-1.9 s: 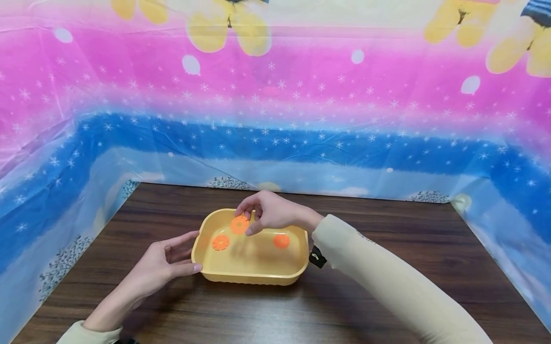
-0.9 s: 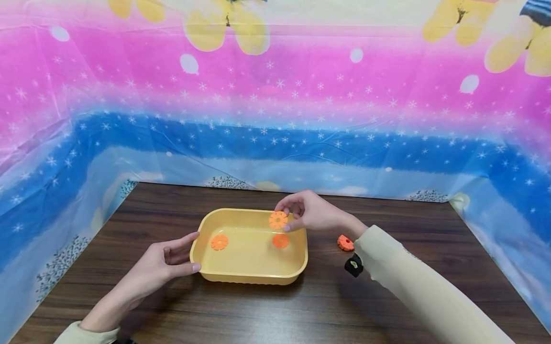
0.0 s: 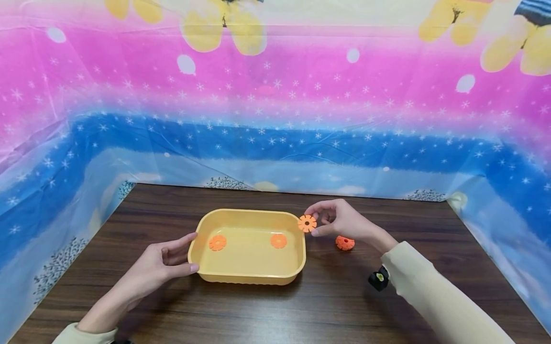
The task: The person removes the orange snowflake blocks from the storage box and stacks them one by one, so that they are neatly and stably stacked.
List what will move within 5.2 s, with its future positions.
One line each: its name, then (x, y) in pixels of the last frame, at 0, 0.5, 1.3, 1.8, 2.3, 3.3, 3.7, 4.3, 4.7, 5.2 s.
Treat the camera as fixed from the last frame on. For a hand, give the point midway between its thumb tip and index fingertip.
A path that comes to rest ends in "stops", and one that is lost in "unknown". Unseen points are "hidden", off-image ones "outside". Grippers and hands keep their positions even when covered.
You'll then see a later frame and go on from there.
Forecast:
orange snowflake block: (307, 224) (325, 229) (347, 238) stops
right hand: (302, 222) (319, 226) (340, 235) (341, 236) (341, 237) (340, 237) (340, 237) (340, 236) (337, 232) (306, 230)

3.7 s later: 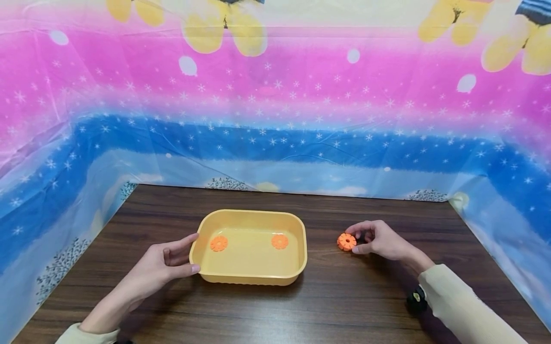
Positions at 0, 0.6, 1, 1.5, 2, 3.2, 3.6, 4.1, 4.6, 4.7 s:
orange snowflake block: (280, 242) (280, 242) (280, 242) (280, 242) (280, 242) (278, 241) (268, 245) (252, 252) stops
right hand: (341, 237) (342, 236) (339, 232) (308, 230) (279, 231) (268, 235) (258, 244) (245, 250) (251, 250) (251, 250)

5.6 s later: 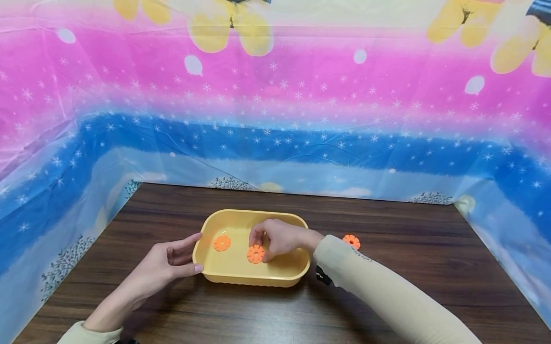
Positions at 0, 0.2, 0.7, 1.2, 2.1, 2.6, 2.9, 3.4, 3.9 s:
orange snowflake block: (256, 253) (255, 256) (256, 259) (256, 257) (253, 252) (252, 244) (257, 239) (266, 235) (282, 234)
right hand: (255, 251) (254, 251) (255, 254) (256, 252) (252, 248) (251, 241) (254, 236) (264, 233) (280, 232)

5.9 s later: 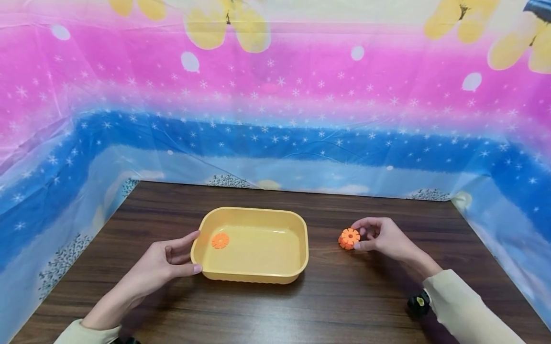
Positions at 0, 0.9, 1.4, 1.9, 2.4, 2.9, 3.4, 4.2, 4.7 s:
right hand: (344, 235) (344, 237) (344, 238) (343, 233) (311, 225) (269, 221) (238, 228) (221, 233) (220, 239)

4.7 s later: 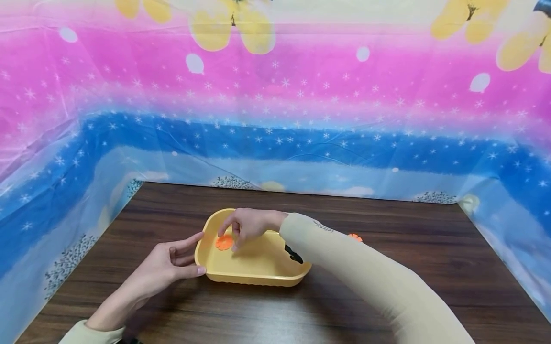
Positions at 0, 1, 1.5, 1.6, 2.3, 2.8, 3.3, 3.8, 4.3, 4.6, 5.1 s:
orange snowflake block: (225, 243) (230, 246) (231, 249) (230, 249) (229, 251) (227, 249) (226, 242) (229, 234) (235, 235) (239, 237) (254, 237)
right hand: (224, 240) (228, 244) (230, 245) (230, 246) (229, 247) (226, 245) (225, 239) (228, 230) (234, 232) (238, 234) (252, 234)

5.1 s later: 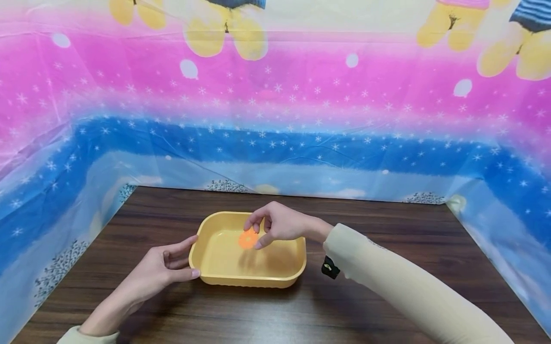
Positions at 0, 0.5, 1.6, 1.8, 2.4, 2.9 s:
orange snowflake block: (248, 240) (266, 234) (315, 228) (324, 230) (347, 237) hidden
right hand: (247, 236) (262, 232) (310, 227) (318, 228) (340, 235) unknown

